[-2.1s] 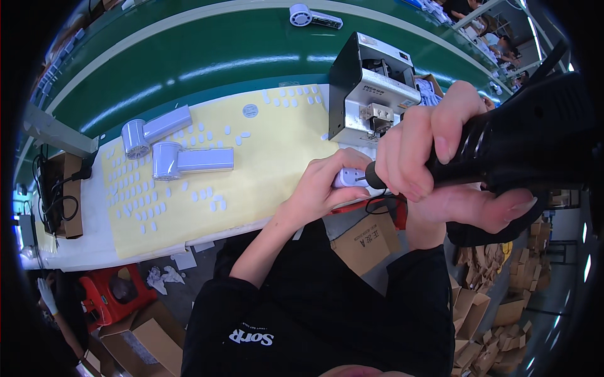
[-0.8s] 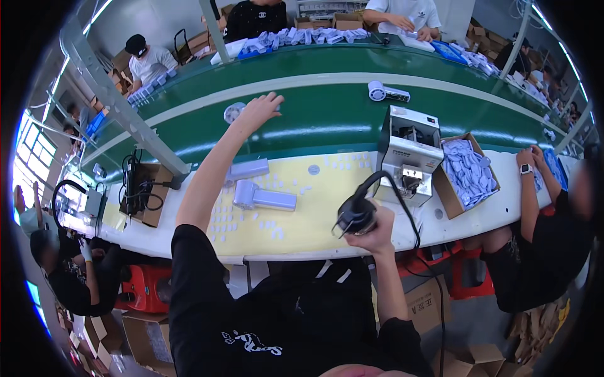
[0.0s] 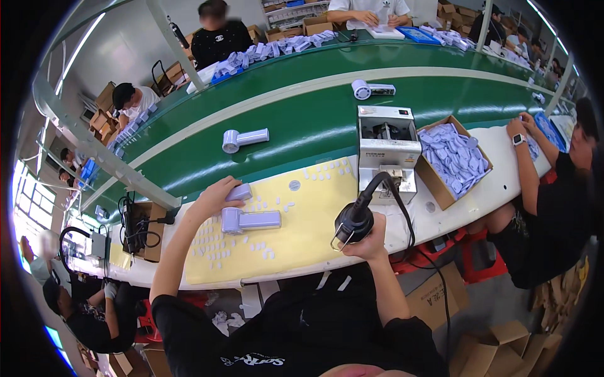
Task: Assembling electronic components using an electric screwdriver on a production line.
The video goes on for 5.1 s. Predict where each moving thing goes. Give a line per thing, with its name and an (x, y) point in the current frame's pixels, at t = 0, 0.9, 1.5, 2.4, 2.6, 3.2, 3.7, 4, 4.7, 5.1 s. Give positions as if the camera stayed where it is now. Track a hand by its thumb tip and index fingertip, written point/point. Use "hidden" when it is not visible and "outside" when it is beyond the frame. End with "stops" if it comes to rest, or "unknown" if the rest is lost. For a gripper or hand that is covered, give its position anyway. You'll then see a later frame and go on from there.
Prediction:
black electric screwdriver: (355, 221) (461, 144) (399, 176) (450, 148) (433, 131) (429, 135) (424, 135) (424, 130) (433, 147) (372, 142)
lavender handheld fan: (234, 193) (341, 211) (350, 228) stops
left hand: (241, 201)/(240, 183) (360, 219)/(354, 197) (375, 253)/(363, 206) (373, 238)/(368, 219) (367, 238)/(367, 219) stops
right hand: (332, 243)/(345, 221) (465, 165)/(473, 153) (371, 221)/(375, 214) (457, 146)/(435, 142) (423, 132)/(413, 136) (431, 129)/(412, 139) (434, 140)/(406, 134) (412, 128)/(405, 134) (461, 145)/(420, 147) (427, 147)/(358, 139)

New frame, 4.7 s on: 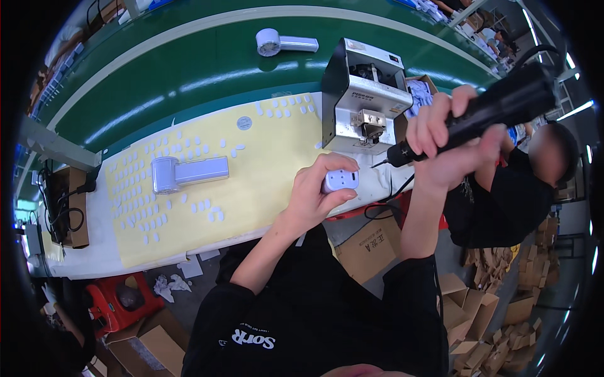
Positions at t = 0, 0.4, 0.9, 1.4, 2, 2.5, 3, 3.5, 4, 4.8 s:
black electric screwdriver: (477, 118) (488, 105) (463, 101) (466, 114) (447, 94) (489, 144) (493, 136) (486, 132) (478, 126) (297, 130)
lavender handheld fan: (338, 182) (342, 182) (340, 182) (342, 184) (339, 180) (336, 180) (339, 182) (338, 186) (339, 186) (163, 94)
left hand: (360, 198)/(349, 168) (361, 197)/(349, 167) (361, 201)/(349, 170) (361, 201)/(350, 171) (360, 194)/(353, 167) (360, 193)/(352, 167) (363, 197)/(354, 168) (363, 201)/(353, 173) (363, 199)/(354, 171) (223, 87)/(215, 69)
right hand: (511, 131)/(457, 111) (558, 156)/(452, 88) (542, 136)/(422, 83) (551, 173)/(477, 104) (437, 96)/(418, 89) (535, 183)/(479, 133) (538, 239)/(458, 124) (521, 225)/(439, 125) (515, 234)/(440, 138) (283, 164)/(304, 148)

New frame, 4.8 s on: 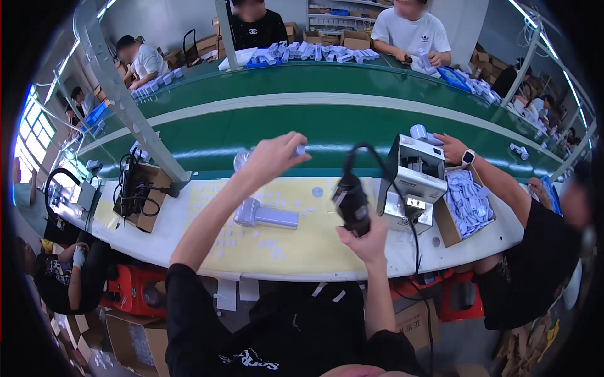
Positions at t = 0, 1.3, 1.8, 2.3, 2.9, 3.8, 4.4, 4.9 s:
black electric screwdriver: (352, 204) (490, 199) (467, 193) (427, 278) (422, 272) (468, 180) (399, 158) (378, 152)
lavender handheld fan: (266, 156) (303, 136) stops
lavender handheld fan: (266, 216) (302, 219) (372, 250) (364, 244) (345, 236) (348, 233) (346, 234) (343, 236)
small lavender end cap: hidden hidden hidden (394, 241) (354, 235) stops
left hand: (303, 160)/(299, 145) (316, 221)/(316, 203) (386, 254)/(388, 240) (381, 261)/(384, 237) (364, 247)/(361, 229) (359, 245)/(356, 225) (360, 246)/(355, 224) (362, 249)/(357, 226)
right hand: (337, 227)/(355, 218) (462, 213)/(469, 219) (465, 212)/(475, 207) (406, 245)/(408, 246) (384, 252)/(391, 247) (466, 185)/(444, 185) (412, 196)/(366, 163) (371, 190)/(350, 163)

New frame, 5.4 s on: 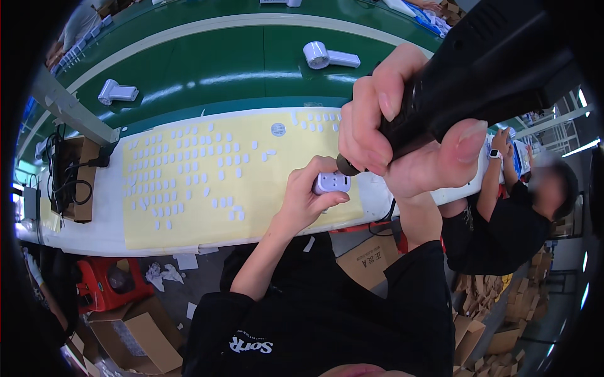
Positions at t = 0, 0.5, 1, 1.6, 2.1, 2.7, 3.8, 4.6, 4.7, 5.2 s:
black electric screwdriver: (448, 94) (482, 125) (462, 125) (507, 161) (474, 137) (462, 140) (438, 154) (440, 186) (435, 209) (431, 225)
lavender handheld fan: (330, 185) (339, 195) (356, 192) (342, 193) (324, 200) (332, 200) (261, 55) (357, 72) stops
left hand: (352, 200)/(337, 172) (350, 206)/(339, 173) (345, 200)/(341, 174) (347, 206)/(340, 172) (350, 207)/(340, 175) (352, 207)/(340, 175) (272, 54)/(285, 39) (331, 194)/(334, 186) (358, 159)/(362, 150) (318, 62)/(324, 37)
right hand: (512, 143)/(378, 96) (533, 174)/(441, 119) (464, 124)/(442, 120) (544, 193)/(486, 139) (475, 234)/(442, 128) (499, 208)/(402, 129) (419, 161)/(409, 160) (408, 193)/(405, 178) (407, 210)/(410, 189) (405, 223)/(408, 201)

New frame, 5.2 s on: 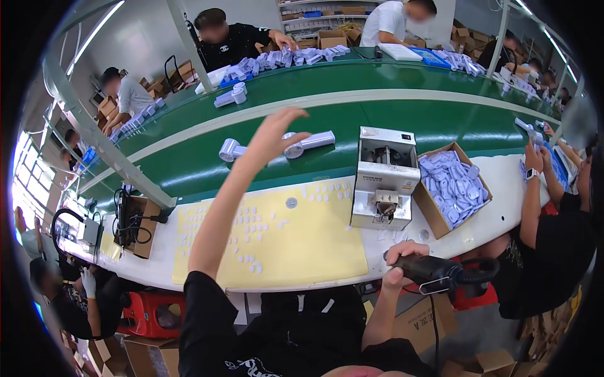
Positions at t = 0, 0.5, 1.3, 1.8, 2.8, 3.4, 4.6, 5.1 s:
black electric screwdriver: (429, 271) (504, 191) (476, 171) (368, 182) (357, 209) (428, 157) (306, 163) (332, 165)
lavender handheld fan: (237, 151) (243, 146) (302, 239) (269, 242) (289, 241) (309, 236) (295, 240) (300, 243)
small lavender end cap: hidden hidden (427, 211) (334, 227) (334, 249) (323, 240) (333, 239) (333, 244)
left hand: (308, 141)/(307, 118) (255, 152)/(262, 136) (339, 237)/(330, 207) (332, 250)/(321, 208) (348, 271)/(334, 216) (334, 255)/(332, 230) (346, 255)/(338, 232) (347, 262)/(338, 235)
right hand: (391, 272)/(405, 250) (475, 201)/(481, 205) (434, 199)/(437, 195) (334, 216)/(339, 211) (342, 253)/(351, 230) (419, 166)/(412, 157) (328, 184)/(305, 155) (391, 201)/(340, 155)

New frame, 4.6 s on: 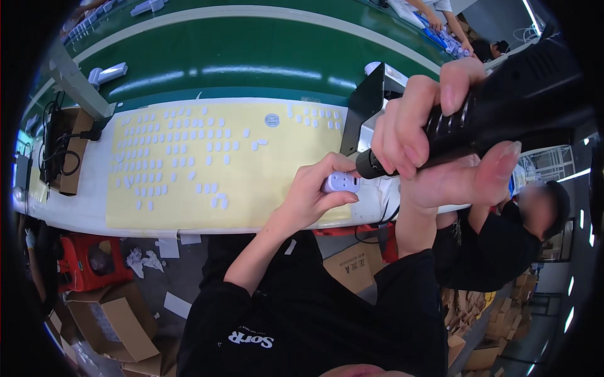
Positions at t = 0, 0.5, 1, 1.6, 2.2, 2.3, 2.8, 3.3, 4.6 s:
black electric screwdriver: (477, 115) (466, 122) (472, 142) (466, 132) (459, 126) (459, 135) (506, 174) (476, 150) (460, 209)
lavender handheld fan: (339, 184) (339, 189) (344, 190) (343, 190) (341, 189) (341, 189) (338, 187) (344, 191) (271, 75)
left hand: (359, 204)/(349, 174) (360, 212)/(349, 177) (364, 211)/(358, 172) (363, 208)/(355, 177) (361, 208)/(353, 179) (360, 208)/(352, 178) (360, 205)/(352, 176) (364, 209)/(355, 178) (313, 83)/(323, 64)
right hand: (537, 175)/(449, 94) (539, 200)/(481, 118) (480, 153)/(456, 125) (467, 132)/(444, 121) (458, 129)/(437, 120) (467, 139)/(441, 127) (506, 254)/(505, 152) (477, 270)/(466, 118) (449, 210)/(445, 194)

